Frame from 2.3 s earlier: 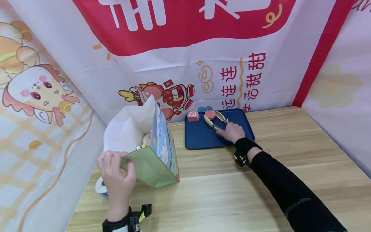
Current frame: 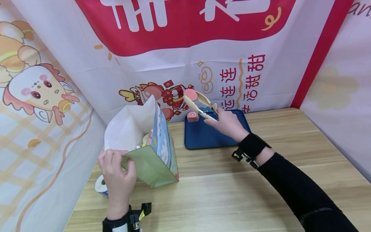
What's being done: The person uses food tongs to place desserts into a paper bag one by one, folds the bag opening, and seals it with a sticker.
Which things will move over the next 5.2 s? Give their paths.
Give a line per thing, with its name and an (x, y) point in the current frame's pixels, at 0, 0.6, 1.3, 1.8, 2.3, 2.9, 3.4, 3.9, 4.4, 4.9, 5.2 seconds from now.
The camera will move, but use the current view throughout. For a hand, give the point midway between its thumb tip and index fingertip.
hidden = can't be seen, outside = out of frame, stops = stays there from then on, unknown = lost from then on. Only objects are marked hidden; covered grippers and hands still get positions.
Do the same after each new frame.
metal tongs with cream tips: (206, 111) (191, 106) (177, 117) (170, 121) (174, 119) (193, 112) (201, 116) (203, 121) (203, 125) stops
round pink dessert: (190, 95) (170, 88) (147, 99) (138, 109) hidden hidden hidden hidden hidden hidden hidden
right hand: (208, 117) (194, 117) (180, 124) (174, 129) (176, 125) (193, 117) (200, 121) (202, 127) (202, 130) (202, 132) (203, 133)

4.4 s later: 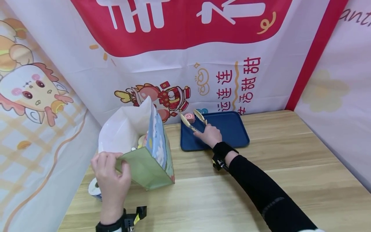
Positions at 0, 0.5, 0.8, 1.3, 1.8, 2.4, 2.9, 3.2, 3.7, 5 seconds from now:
metal tongs with cream tips: (199, 126) (199, 128) (199, 128) (201, 126) (203, 122) (201, 117) (193, 113) (189, 112) (177, 118) (172, 119)
pink swirl roll cake: (190, 118) (190, 118) (189, 118) (190, 115) (190, 111) (186, 105) (175, 99) (167, 95) (145, 99) (140, 143)
right hand: (198, 131) (199, 134) (199, 134) (201, 132) (203, 127) (202, 123) (196, 119) (192, 117) (179, 123) (175, 125)

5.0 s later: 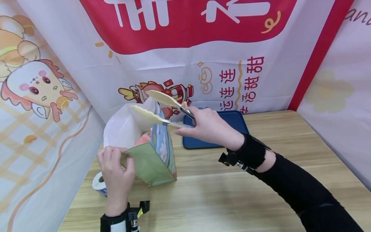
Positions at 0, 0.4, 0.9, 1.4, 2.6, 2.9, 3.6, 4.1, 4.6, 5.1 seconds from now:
metal tongs with cream tips: (175, 117) (192, 115) (214, 114) (233, 118) (263, 134) (268, 137) (272, 139) (272, 140) (281, 144) (281, 144)
left hand: (125, 155) (125, 154) (125, 155) (125, 156) (125, 155) (125, 155) (125, 156) (125, 151) (117, 154) (137, 159)
right hand: (179, 122) (195, 125) (213, 127) (228, 129) (258, 142) (262, 144) (267, 149) (269, 147) (235, 120) (179, 109)

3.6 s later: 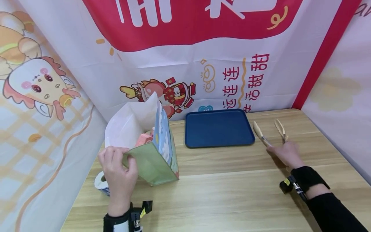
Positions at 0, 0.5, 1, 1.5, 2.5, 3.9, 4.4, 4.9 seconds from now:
metal tongs with cream tips: (275, 140) (275, 141) (282, 147) stops
landscape-print paper bag: (146, 143) (146, 144) (147, 143) (148, 142) (148, 143) (151, 153) stops
left hand: (126, 155) (127, 151) (118, 154) (138, 158) (155, 154) (121, 143) (124, 142) (124, 148)
right hand: (270, 148) (273, 147) (238, 119) (181, 108) (160, 106) (175, 138) (173, 129) (170, 121)

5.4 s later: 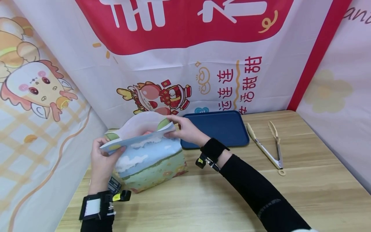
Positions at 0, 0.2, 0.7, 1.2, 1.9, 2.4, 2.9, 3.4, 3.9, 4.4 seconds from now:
landscape-print paper bag: (146, 155) (147, 156) (147, 157) (149, 159) stops
left hand: (115, 145) (120, 140) (123, 144) (124, 145) (126, 146) (128, 149) (127, 157) (127, 155) (119, 149) (120, 149)
right hand: (161, 126) (160, 128) (158, 132) (159, 134) (161, 135) (161, 135) (167, 144) (166, 135) (172, 134) (169, 133)

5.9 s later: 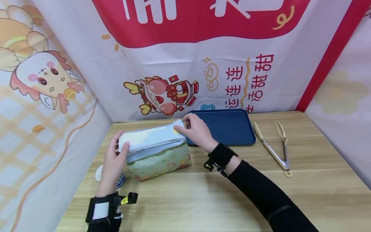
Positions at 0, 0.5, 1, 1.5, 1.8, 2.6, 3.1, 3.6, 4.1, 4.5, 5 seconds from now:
roll of blue and white stickers: (117, 180) (117, 180) (114, 176) (115, 177) (116, 177) (132, 191) (154, 186) (173, 175) (180, 172) stops
left hand: (123, 136) (113, 149) (112, 178) (111, 174) (110, 175) (122, 190) (146, 186) (165, 175) (173, 170) stops
right hand: (177, 125) (166, 123) (177, 121) (180, 146) (175, 156) (174, 166) (172, 172) (174, 171) (176, 167) stops

